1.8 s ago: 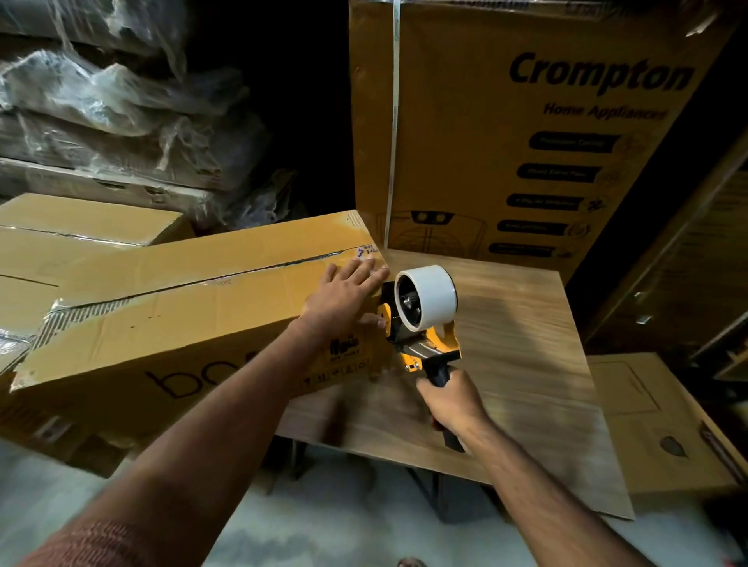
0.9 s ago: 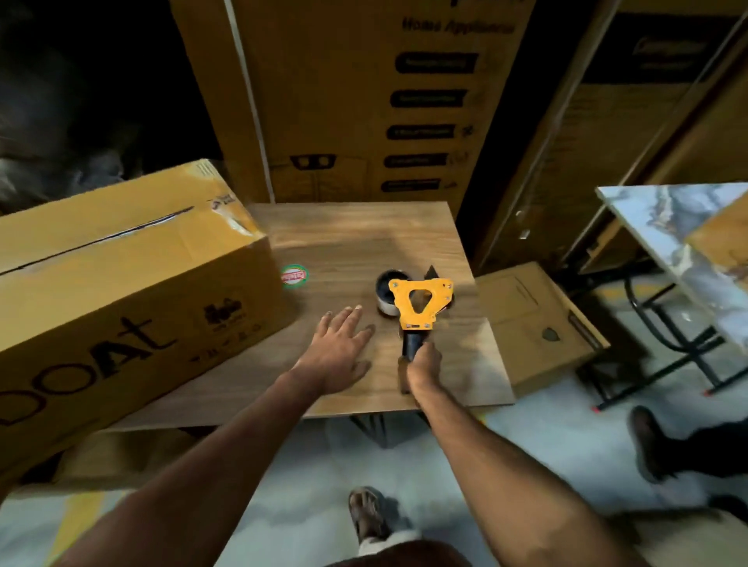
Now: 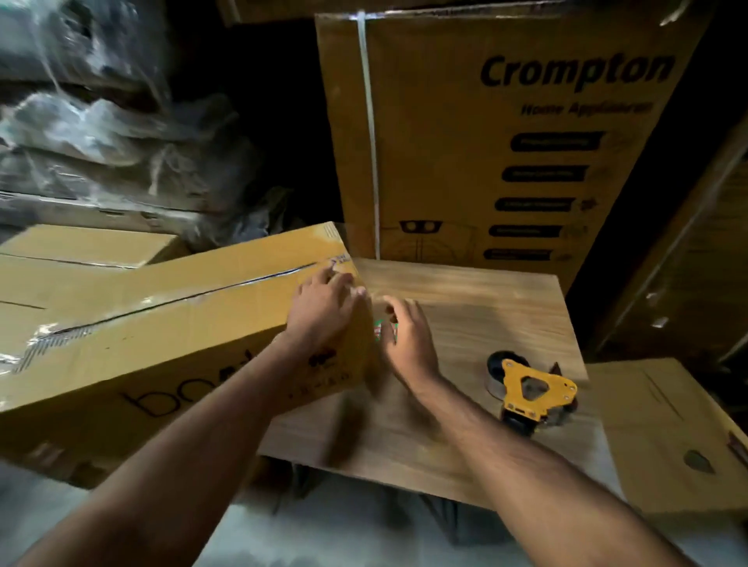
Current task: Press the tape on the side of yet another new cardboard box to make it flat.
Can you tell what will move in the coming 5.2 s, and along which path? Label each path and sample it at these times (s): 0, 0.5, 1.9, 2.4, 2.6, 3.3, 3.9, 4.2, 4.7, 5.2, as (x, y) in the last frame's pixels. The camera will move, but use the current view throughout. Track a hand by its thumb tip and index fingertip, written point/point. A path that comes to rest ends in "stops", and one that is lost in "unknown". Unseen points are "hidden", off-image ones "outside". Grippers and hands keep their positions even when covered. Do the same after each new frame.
left hand: (362, 290)/(348, 274) (364, 299)/(339, 262) (341, 263)/(332, 251) (366, 282)/(339, 261) (368, 315)/(343, 264) (336, 286)/(334, 272) (334, 290)/(334, 271) (333, 290)/(335, 272) (328, 288)/(334, 271) (326, 291)/(332, 272)
right hand: (389, 325)/(384, 302) (372, 289)/(366, 269) (368, 228)/(360, 230) (361, 256)/(350, 254) (366, 263)/(353, 261) (347, 318)/(341, 294) (339, 233)/(360, 223) (345, 236)/(357, 231) (343, 273)/(363, 257) (353, 345)/(360, 317)

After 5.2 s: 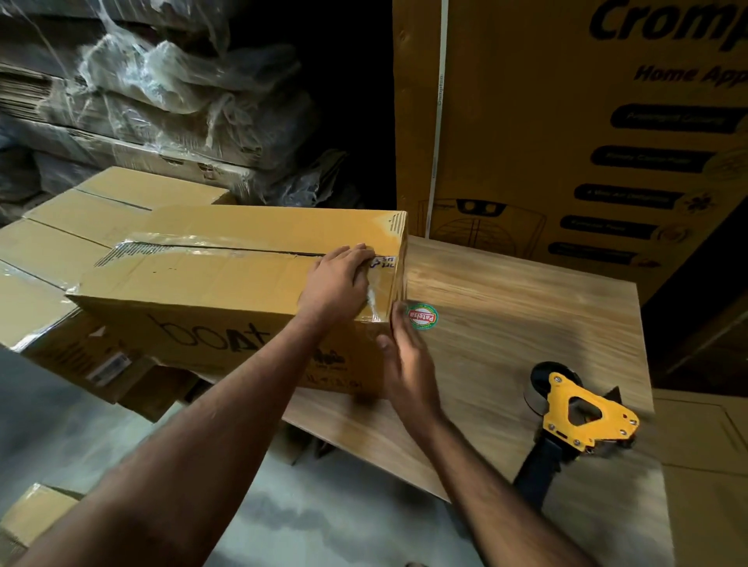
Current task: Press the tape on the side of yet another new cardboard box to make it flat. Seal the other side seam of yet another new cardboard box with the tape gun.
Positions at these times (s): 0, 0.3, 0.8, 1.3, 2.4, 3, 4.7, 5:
yellow and black tape gun: (576, 419) (576, 419) (576, 419) (576, 419) (576, 419) (576, 419) (579, 381) (569, 256)
taped boAt cardboard box: (248, 292) (248, 292) (248, 292) (260, 281) (307, 324) (350, 323) (297, 283) (297, 283)
left hand: (362, 269)/(372, 249) (362, 270)/(371, 248) (365, 273)/(374, 251) (356, 278)/(377, 260) (267, 362)/(232, 313) (250, 366)/(212, 321) (447, 378)/(459, 373) (541, 259)/(531, 157)
right hand: (381, 333)/(394, 303) (389, 325)/(396, 300) (382, 241)/(402, 219) (394, 222)/(392, 208) (340, 348)/(372, 315) (318, 346)/(348, 307) (531, 401)/(545, 411) (543, 308)/(532, 316)

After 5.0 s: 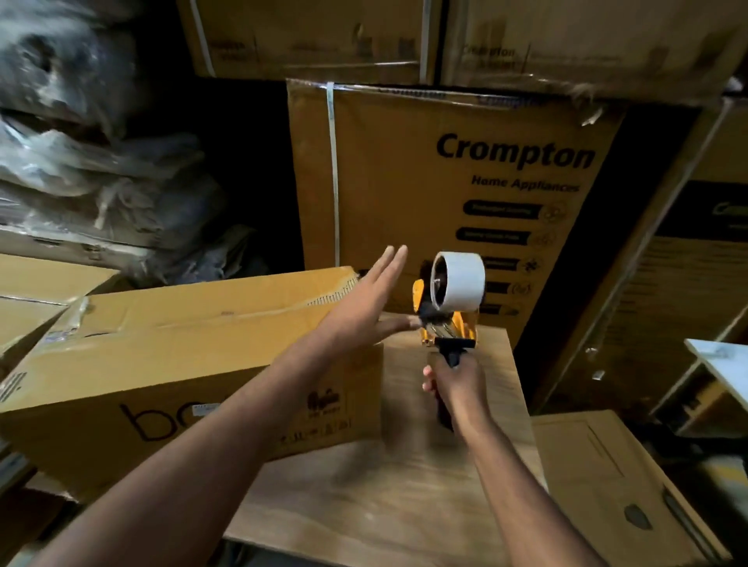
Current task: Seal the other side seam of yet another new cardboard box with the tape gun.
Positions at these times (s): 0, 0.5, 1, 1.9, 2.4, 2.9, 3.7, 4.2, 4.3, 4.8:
yellow and black tape gun: (449, 313) (414, 273) (398, 260) (394, 261) (389, 287) (389, 297) (401, 333) (414, 395) (410, 397) (408, 399)
left hand: (423, 321)/(405, 245) (368, 200)/(348, 210) (362, 264)/(369, 267) (353, 246)/(352, 247) (355, 262)/(353, 263) (349, 267)/(350, 275) (367, 279)/(359, 267) (376, 292)/(364, 279) (377, 294)/(371, 289) (360, 363)/(378, 326)
right hand: (434, 360)/(426, 367) (406, 316)/(404, 324) (389, 293)/(388, 301) (378, 288)/(379, 296) (372, 310)/(373, 318) (377, 328)/(373, 334) (392, 376)/(394, 384) (412, 454)/(413, 460) (411, 456)/(412, 463) (402, 458)/(400, 467)

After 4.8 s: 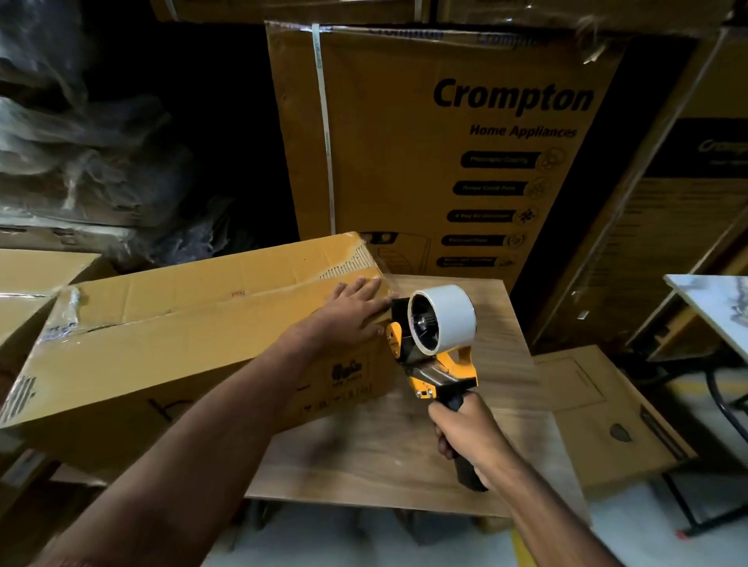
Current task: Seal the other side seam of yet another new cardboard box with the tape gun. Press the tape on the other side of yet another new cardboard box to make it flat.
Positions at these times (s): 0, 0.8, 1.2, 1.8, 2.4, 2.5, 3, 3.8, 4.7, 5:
yellow and black tape gun: (435, 357) (431, 359) (474, 373) (499, 392) stops
left hand: (381, 327)/(394, 289) (388, 345)/(394, 285) (408, 369)/(418, 336) (422, 385)/(429, 373) (394, 329)/(386, 289) (392, 333)/(388, 290) (385, 329)/(377, 303) (382, 327)/(378, 302) (394, 377)/(384, 306) (392, 380)/(383, 306)
right hand: (437, 411)/(437, 419) (416, 414)/(417, 415) (461, 431)/(460, 426) (477, 413)/(489, 402) (435, 328)/(429, 315) (435, 328)/(428, 315) (393, 268)/(392, 259) (413, 256)/(410, 252) (406, 300)/(391, 281) (418, 308)/(395, 291)

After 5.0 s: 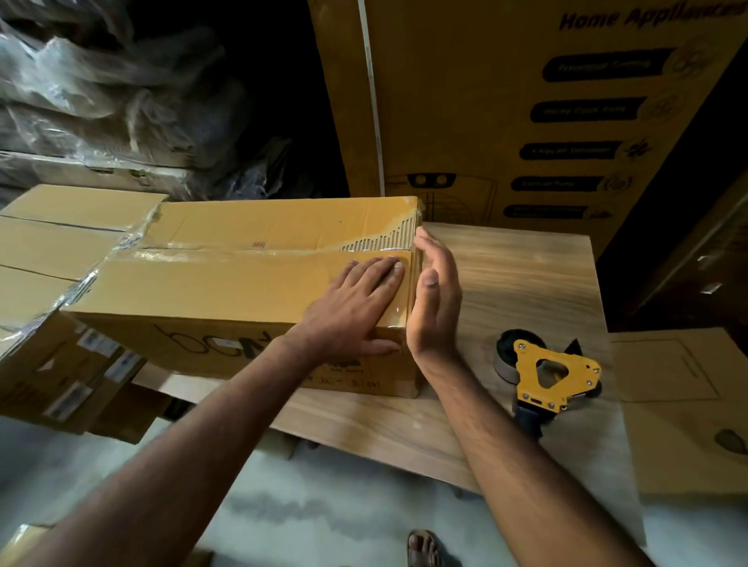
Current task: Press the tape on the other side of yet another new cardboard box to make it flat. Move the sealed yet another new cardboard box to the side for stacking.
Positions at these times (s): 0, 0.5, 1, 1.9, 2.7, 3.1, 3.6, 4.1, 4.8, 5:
taped boAt cardboard box: (255, 292) (255, 292) (255, 292) (255, 292) (265, 278) (294, 278) (307, 307) (285, 322) outside outside
left hand: (402, 343)/(400, 258) (393, 330)/(391, 246) (401, 332)/(380, 241) (401, 323)/(384, 235) (412, 299)/(378, 255) (351, 350)/(349, 287) (224, 399)/(206, 384) (128, 488)/(141, 473) outside outside
right hand: (430, 264)/(415, 241) (383, 313)/(399, 265) (402, 310)/(387, 280) (422, 197)/(390, 214) (404, 255)/(387, 253) (356, 306)/(352, 294) (372, 318)/(395, 320) (333, 417)/(345, 390) outside outside

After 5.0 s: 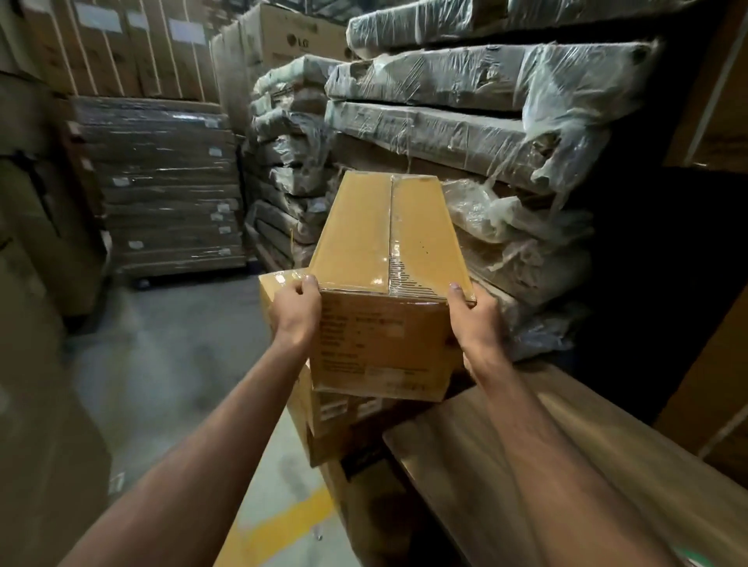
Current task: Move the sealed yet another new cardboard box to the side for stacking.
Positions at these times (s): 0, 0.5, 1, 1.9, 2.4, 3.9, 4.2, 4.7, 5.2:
taped boAt cardboard box: (386, 284) (371, 256) (369, 246) (379, 269) stops
unsealed cardboard box with torn top strip: (177, 508) (177, 508) (177, 508) (177, 508) (177, 508) (291, 561) (324, 530) (571, 482) (643, 560)
left hand: (306, 275)/(322, 295) (327, 247)/(323, 253) (325, 245)/(320, 253) (136, 504)/(139, 504) outside outside outside outside outside
right hand: (455, 281)/(452, 287) (418, 250)/(436, 236) (410, 250)/(432, 232) (219, 479)/(219, 460) outside (364, 479)/(376, 483) (563, 505)/(567, 507) outside outside

